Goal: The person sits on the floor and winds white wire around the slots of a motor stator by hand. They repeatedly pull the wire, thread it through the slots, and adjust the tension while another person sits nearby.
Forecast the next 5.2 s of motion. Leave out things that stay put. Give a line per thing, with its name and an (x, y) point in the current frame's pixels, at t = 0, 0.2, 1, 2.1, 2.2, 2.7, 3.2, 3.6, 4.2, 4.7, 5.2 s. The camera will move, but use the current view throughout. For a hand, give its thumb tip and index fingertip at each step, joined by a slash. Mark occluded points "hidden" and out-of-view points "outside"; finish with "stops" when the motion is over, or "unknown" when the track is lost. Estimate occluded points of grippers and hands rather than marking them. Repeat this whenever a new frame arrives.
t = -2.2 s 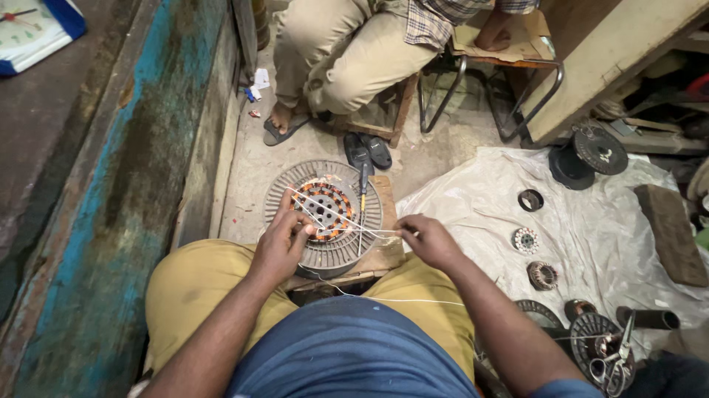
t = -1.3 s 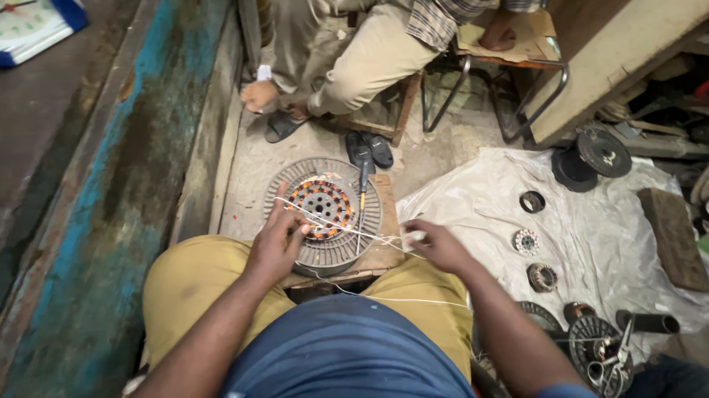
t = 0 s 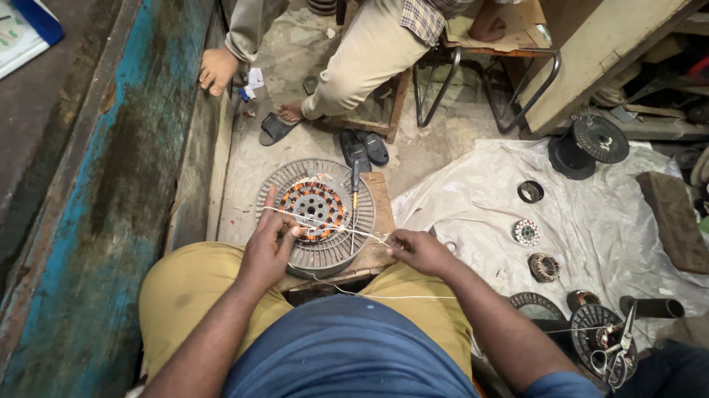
white wire: (332, 226) (343, 228) (351, 231) (361, 231) (352, 233) (311, 231) (379, 221) (334, 229) (310, 232) (306, 197) (307, 202)
left hand: (298, 229)/(293, 225) (298, 229)/(294, 225) (300, 230)/(294, 227) (299, 232)/(292, 229) (299, 232)/(293, 228) (300, 238)/(294, 234) (300, 235)/(292, 233) (300, 229)/(292, 229) (302, 235)/(296, 234) (295, 155)/(289, 153) (269, 226)/(262, 218)
right hand: (390, 250)/(391, 244) (416, 234)/(415, 233) (638, 216)/(652, 202) (584, 207)/(604, 190) (515, 212)/(517, 185) (342, 232)/(344, 226) (505, 213)/(508, 202) (429, 214)/(432, 193) (319, 235)/(315, 226) (324, 227)/(327, 222) (325, 219)/(328, 217)

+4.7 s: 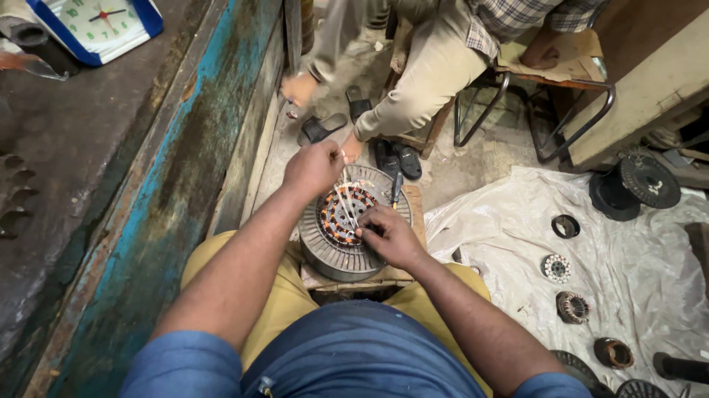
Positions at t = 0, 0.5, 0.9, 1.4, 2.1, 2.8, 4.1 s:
white wire: (347, 201) (345, 206) (345, 211) (343, 214) (355, 226) (393, 244) (357, 234)
left hand: (342, 160)/(337, 157) (309, 224)/(305, 216) (349, 261)/(355, 239) (347, 261)/(353, 238) (346, 259)/(353, 236) (346, 257)/(352, 235) (350, 250)/(353, 230)
right hand: (360, 233)/(363, 228) (360, 225)/(363, 224) (359, 224)/(363, 222) (356, 221)/(360, 220) (374, 247)/(376, 240) (536, 267)/(538, 259) (374, 240)/(367, 248)

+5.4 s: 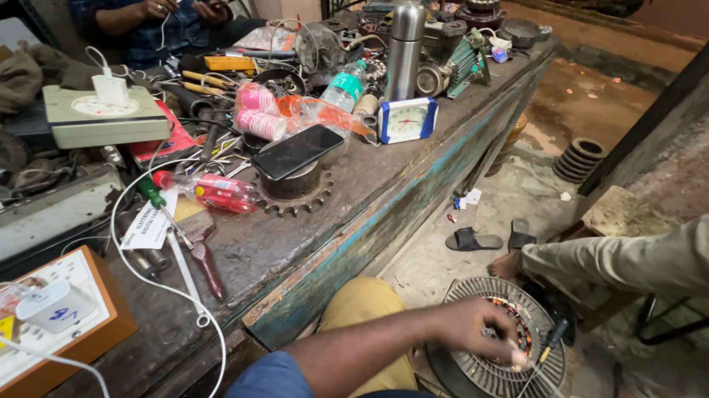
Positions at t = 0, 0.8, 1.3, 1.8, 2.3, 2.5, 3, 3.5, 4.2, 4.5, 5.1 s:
white wire: (537, 374) (443, 377) (433, 322) outside outside (555, 381) (530, 379) outside (538, 375) (478, 338) (440, 351)
left hand: (515, 363)/(512, 354) (376, 295)/(373, 283) outside (551, 364)/(539, 348) outside (492, 343)/(471, 336) (381, 209)/(372, 221) outside/(564, 356) (446, 302)/(452, 313) (349, 230)/(365, 241) (317, 221)/(324, 214)
right hand: (546, 357)/(542, 354) outside outside outside outside outside outside outside outside outside outside

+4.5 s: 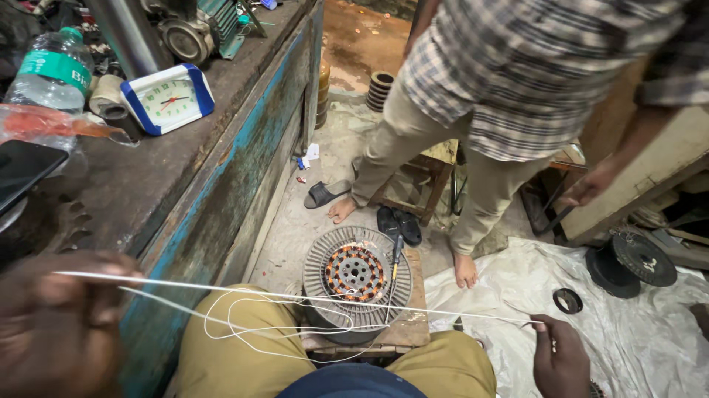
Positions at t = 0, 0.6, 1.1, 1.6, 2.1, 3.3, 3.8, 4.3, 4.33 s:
white wire: (310, 298) (291, 326) (311, 335) (313, 328) (288, 328) (355, 324) (280, 322) (273, 321) (273, 320)
left hand: (66, 280)/(106, 280) (27, 284)/(41, 269) (145, 267)/(139, 248) (272, 280)/(267, 249) outside/(398, 362) (345, 314)/(346, 305) (376, 349)/(378, 339) (356, 339)/(357, 332) (355, 338)/(355, 331)
right hand: (541, 325)/(539, 319) (578, 340)/(571, 340) (597, 356)/(595, 358) (531, 317)/(523, 307) outside (437, 357)/(439, 356) (385, 354)/(386, 338) (390, 349)/(396, 349) (389, 352)/(396, 351)

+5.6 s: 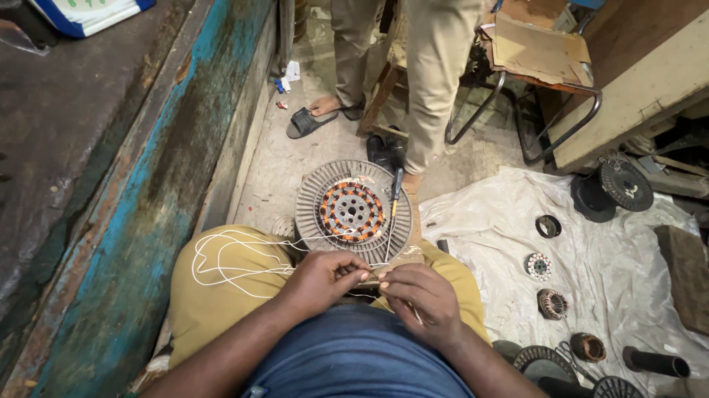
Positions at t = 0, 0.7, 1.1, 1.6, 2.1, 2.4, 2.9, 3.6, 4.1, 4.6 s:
left hand: (367, 276)/(366, 268) (362, 266)/(359, 251) (370, 251)/(340, 182) (361, 252)/(342, 178) (361, 252)/(345, 182) (361, 253)/(347, 185) (355, 219)/(354, 209) (353, 217)/(349, 215) (354, 225)/(351, 220) (355, 227)/(351, 222)
right hand: (385, 294)/(386, 288) (406, 258)/(411, 256) (395, 230)/(398, 226) (383, 221)/(385, 217) (383, 224)/(383, 218) (375, 219)/(373, 214) (362, 218)/(363, 208) (386, 275)/(383, 253) (386, 290)/(375, 283) (369, 244)/(366, 233)

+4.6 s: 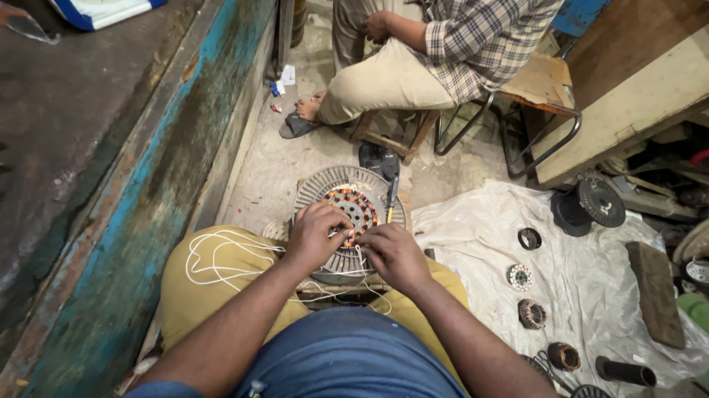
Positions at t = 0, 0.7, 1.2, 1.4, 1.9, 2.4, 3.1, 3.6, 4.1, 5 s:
white wire: (246, 270) (256, 263) (331, 234) (339, 238) (327, 248) (323, 243) (326, 244) (321, 247) (354, 262) (364, 240)
left hand: (350, 234)/(346, 228) (345, 210)/(341, 205) (323, 178)/(318, 176) (324, 189)/(322, 191) (321, 228)/(329, 234) (285, 245)/(307, 233) (304, 281)/(320, 256) (288, 279)/(302, 253) (292, 292)/(308, 266) (306, 303)/(322, 272)
right hand: (364, 251)/(362, 240) (368, 280)/(366, 274) (462, 328)/(460, 322) (549, 328)/(545, 329) (388, 271)/(392, 247) (418, 257)/(417, 251) (414, 259)/(419, 239) (418, 257)/(417, 252) (490, 272)/(500, 255) (545, 281)/(551, 273)

